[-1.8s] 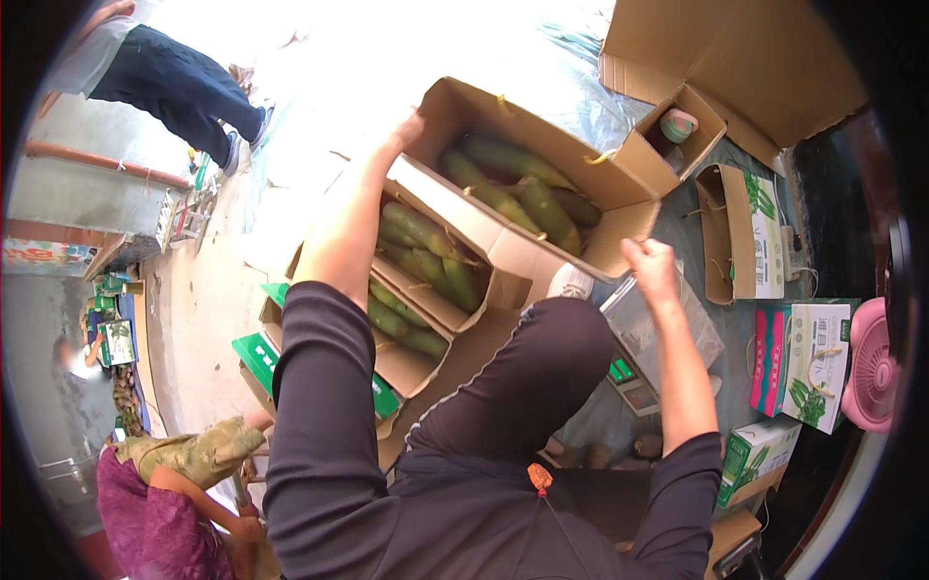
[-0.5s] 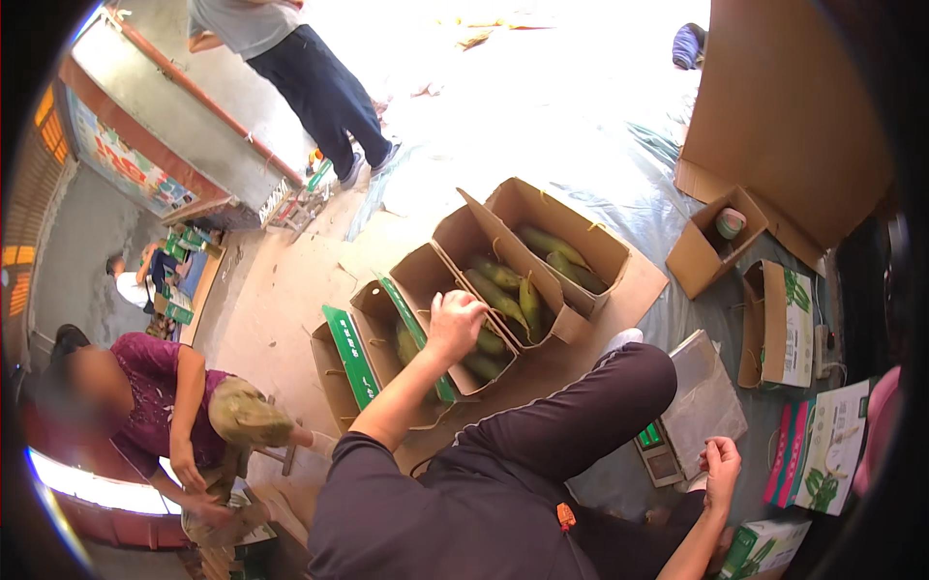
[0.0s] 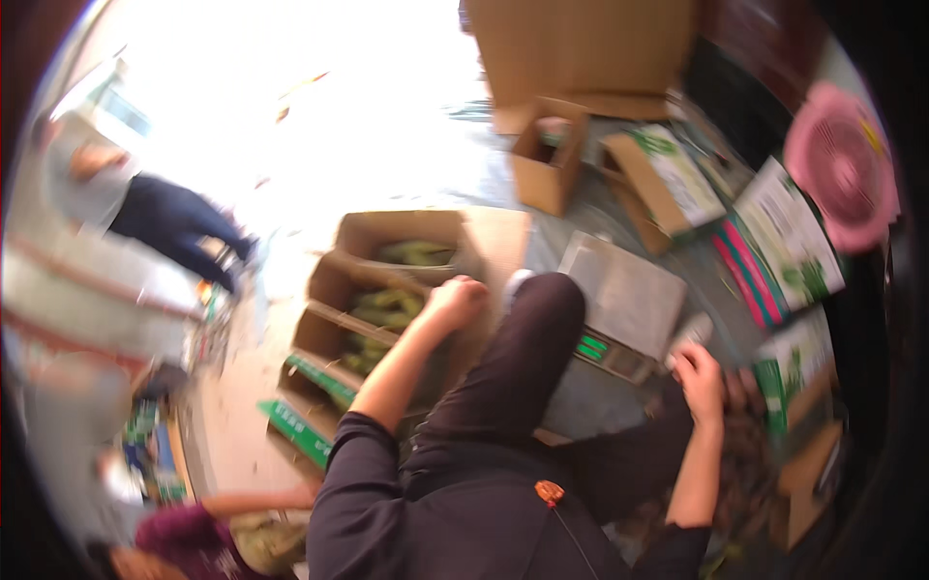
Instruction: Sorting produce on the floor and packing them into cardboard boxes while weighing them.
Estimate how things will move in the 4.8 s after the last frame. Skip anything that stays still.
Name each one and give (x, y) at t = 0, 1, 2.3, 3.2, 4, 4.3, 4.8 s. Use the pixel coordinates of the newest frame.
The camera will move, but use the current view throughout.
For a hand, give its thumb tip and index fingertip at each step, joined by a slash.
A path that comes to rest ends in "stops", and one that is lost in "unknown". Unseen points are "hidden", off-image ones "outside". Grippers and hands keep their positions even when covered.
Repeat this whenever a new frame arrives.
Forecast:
green and white carton with yellow handles: (794, 370) (794, 370) (794, 370) (794, 370) (794, 370) (812, 403) (800, 403)
left hand: (483, 302)/(485, 295) (657, 240)/(651, 229) (667, 278)/(664, 280) (612, 306)/(624, 286) (612, 327)/(628, 311) (619, 333)/(632, 318) (618, 333)/(632, 318)
right hand: (680, 357)/(679, 361) (653, 368)/(658, 367) (654, 357)/(660, 348) (716, 347)/(717, 344) (770, 436)/(782, 427) (786, 433)/(792, 427) (809, 421)/(808, 418)

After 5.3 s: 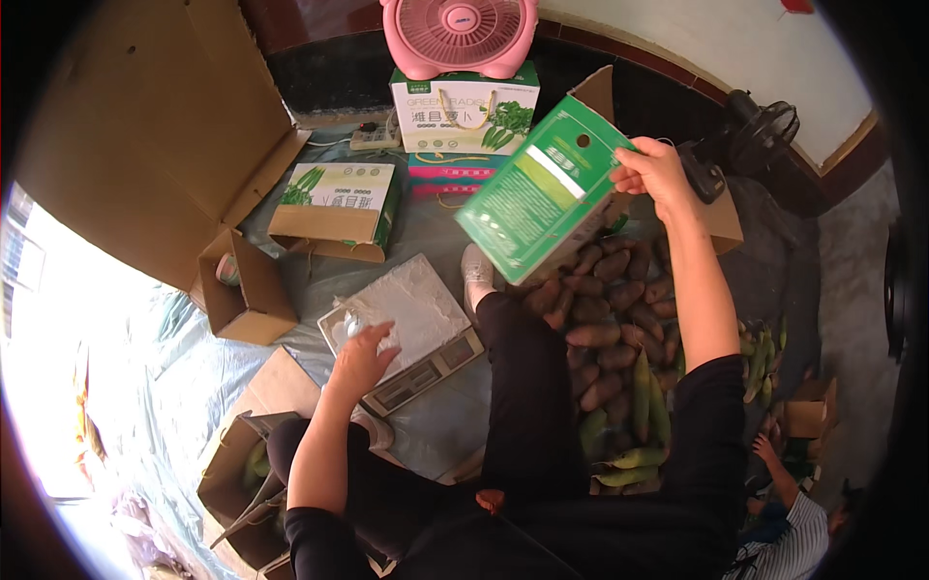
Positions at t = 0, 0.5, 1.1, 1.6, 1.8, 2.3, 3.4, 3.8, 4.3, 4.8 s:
green and white carton with yellow handles: (549, 186) (390, 262) (370, 297) (363, 296) (360, 295) (357, 301) (364, 332) (364, 336) (368, 356) (372, 363)
green and white carton with yellow handles: hidden (630, 298) (630, 298) (630, 298) (630, 298) (630, 298) (623, 278) (538, 177) (275, 141) (319, 203)
left hand: (398, 352)/(392, 323) (279, 314)/(279, 304) (341, 338)/(321, 303) (372, 373)/(374, 346) (371, 371)/(374, 348) (370, 369)/(374, 350) (352, 401)/(370, 386) (355, 408)/(369, 397) (367, 416)/(373, 417) (359, 422)/(370, 410)
right hand: (620, 152)/(616, 155) (335, 342)/(336, 313) (391, 360)/(386, 344) (492, 323)/(492, 308) (550, 332)/(551, 317) (612, 369)/(611, 366) (658, 331)/(645, 330) (648, 282)/(633, 265) (382, 121)/(358, 125) (379, 219)/(377, 224)

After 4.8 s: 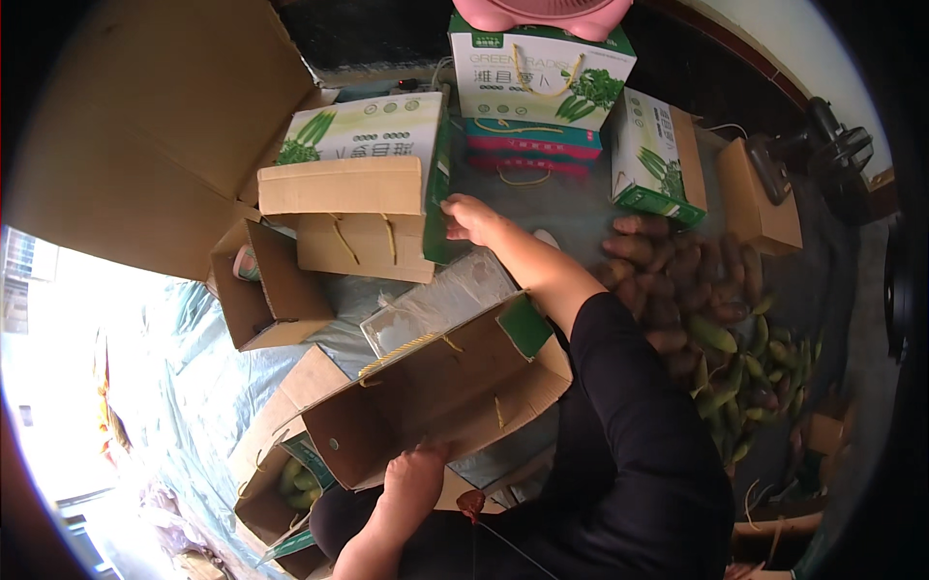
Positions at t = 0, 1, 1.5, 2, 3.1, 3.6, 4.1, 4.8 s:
green and white carton with yellow handles: (438, 391) (437, 369) (433, 367) (422, 374) (430, 366) (433, 366) stops
green and white carton with yellow handles: hidden (728, 185) (728, 185) (672, 137) (690, 165) (697, 234) (402, 90) (324, 137)
left hand: (427, 466)/(439, 451) (421, 448)/(438, 432) (423, 443)/(437, 428) (423, 453)/(437, 435) (436, 445)/(449, 429) (440, 435)/(440, 430) (446, 429)/(446, 426) (448, 436)/(450, 438)
right hand: (439, 201)/(436, 207) (547, 277)/(539, 265) (629, 277)/(627, 271) (605, 158)/(613, 158) (686, 228)/(686, 227) (764, 316)/(768, 309) (708, 194)/(703, 187) (408, 162)/(411, 159)

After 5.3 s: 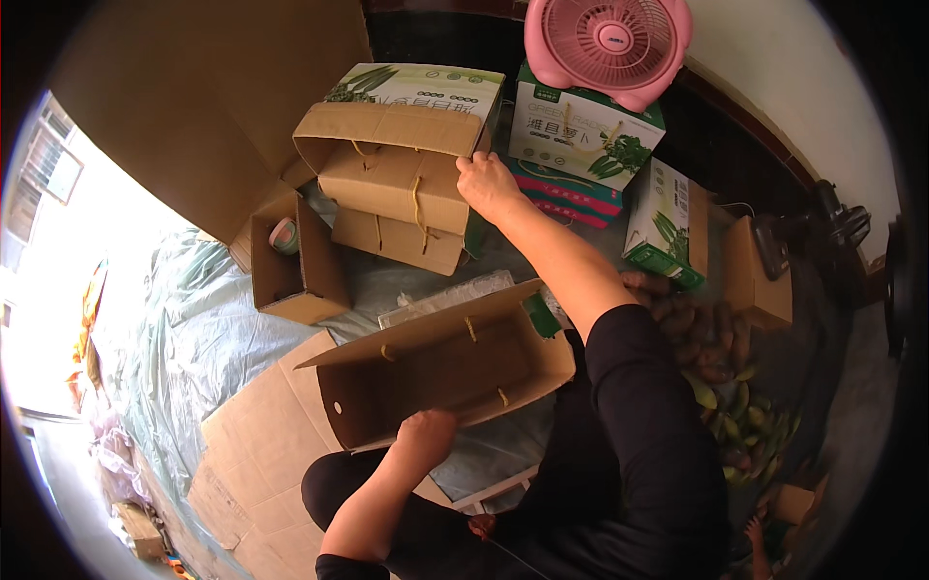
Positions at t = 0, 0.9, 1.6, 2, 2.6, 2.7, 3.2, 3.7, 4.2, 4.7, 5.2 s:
green and white carton with yellow handles: (443, 367) (437, 358) (437, 349) (437, 349) (439, 354) (433, 354) (457, 347) (451, 341) (444, 346) (444, 343) (455, 341)
green and white carton with yellow handles: (399, 145) (418, 144) stops
green radish: hidden hidden (683, 453) (683, 453) (683, 453) (683, 453) (683, 453) (703, 398) (581, 354) (538, 337) (512, 327)
left hand: (440, 430)/(441, 432) (431, 430)/(436, 423) (422, 425)/(432, 412) (423, 422)/(430, 408) (426, 422)/(433, 407) (422, 422)/(429, 407) (443, 419)/(452, 405) (442, 414)/(448, 402) (443, 412)/(449, 401) (436, 405)/(436, 398) (440, 407)/(442, 395)
right hand: (474, 184)/(477, 181) (557, 285)/(554, 272) (571, 423)/(570, 420) (590, 456)/(590, 451) (631, 462)/(633, 453) (639, 466)/(643, 455) (653, 463)/(652, 456) (715, 407)/(728, 393) (619, 393)/(641, 357) (501, 365)/(507, 349) (656, 399)/(658, 393)

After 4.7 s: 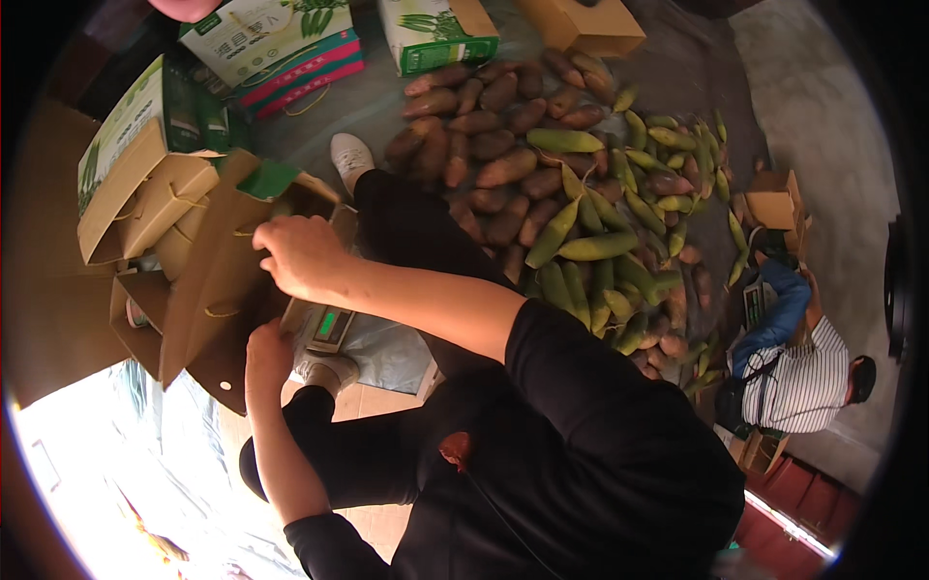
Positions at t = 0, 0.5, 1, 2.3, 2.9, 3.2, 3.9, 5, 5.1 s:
green and white carton with yellow handles: (250, 283) (253, 274) (251, 275) (240, 270) stops
green radish: (598, 246) (598, 246) (609, 244) (480, 212) stops
green radish: hidden hidden hidden (622, 269) (615, 275) (562, 265) (503, 209) stops
green radish: hidden hidden hidden hidden hidden (642, 274) (639, 275) (507, 277) (507, 277)
green radish: hidden hidden hidden hidden hidden hidden (619, 287) (638, 281) (642, 283)
left hand: (286, 335)/(284, 329) (285, 335)/(283, 323) (284, 335)/(283, 325) (277, 338)/(277, 333) (277, 336)/(276, 328) (275, 334)/(273, 324) (270, 337)/(266, 327) (269, 344)/(265, 335) (268, 346)/(266, 337)
right hand: (269, 265)/(265, 249) (494, 175)/(494, 167) (583, 259)/(578, 245) (622, 292)/(637, 278) (613, 282)/(616, 288) (577, 270)/(579, 269) (630, 307)/(639, 298) (615, 262)/(609, 253) (616, 263)/(611, 259)

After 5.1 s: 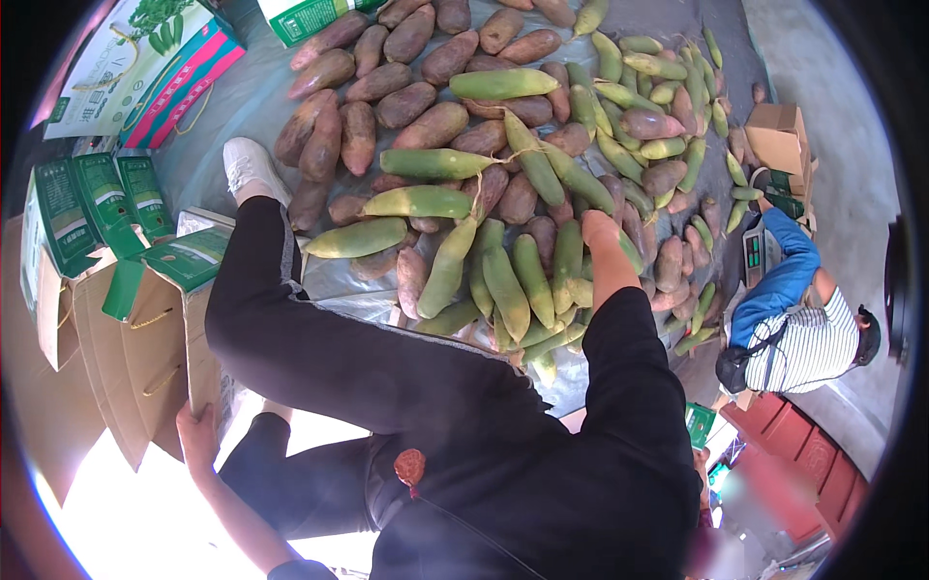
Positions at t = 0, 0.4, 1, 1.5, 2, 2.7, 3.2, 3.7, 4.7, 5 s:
green radish: (621, 244) (588, 235) (406, 221) stops
green radish: (568, 261) (568, 261) (568, 261) (557, 251) (349, 162) stops
green radish: (579, 177) (579, 177) (579, 177) (579, 177) (579, 177) (582, 185) (574, 183) (510, 183) (341, 111) (341, 111)
green radish: (533, 158) (533, 158) (533, 158) (533, 158) (533, 158) (533, 158) (533, 158) (474, 114) (423, 113) (423, 113)
green radish: (504, 84) (504, 84) (504, 84) (504, 84) (504, 84) (504, 84) (504, 84) (504, 84) (486, 84) (456, 101)
right hand: (587, 223)/(582, 216) (569, 206)/(567, 211) (565, 261)/(554, 239) (548, 260)/(543, 241) (388, 103)/(415, 74) (527, 183)/(555, 141) (523, 184)/(544, 146) (470, 158)/(495, 119) (500, 106)/(510, 88) (456, 103)/(478, 94)

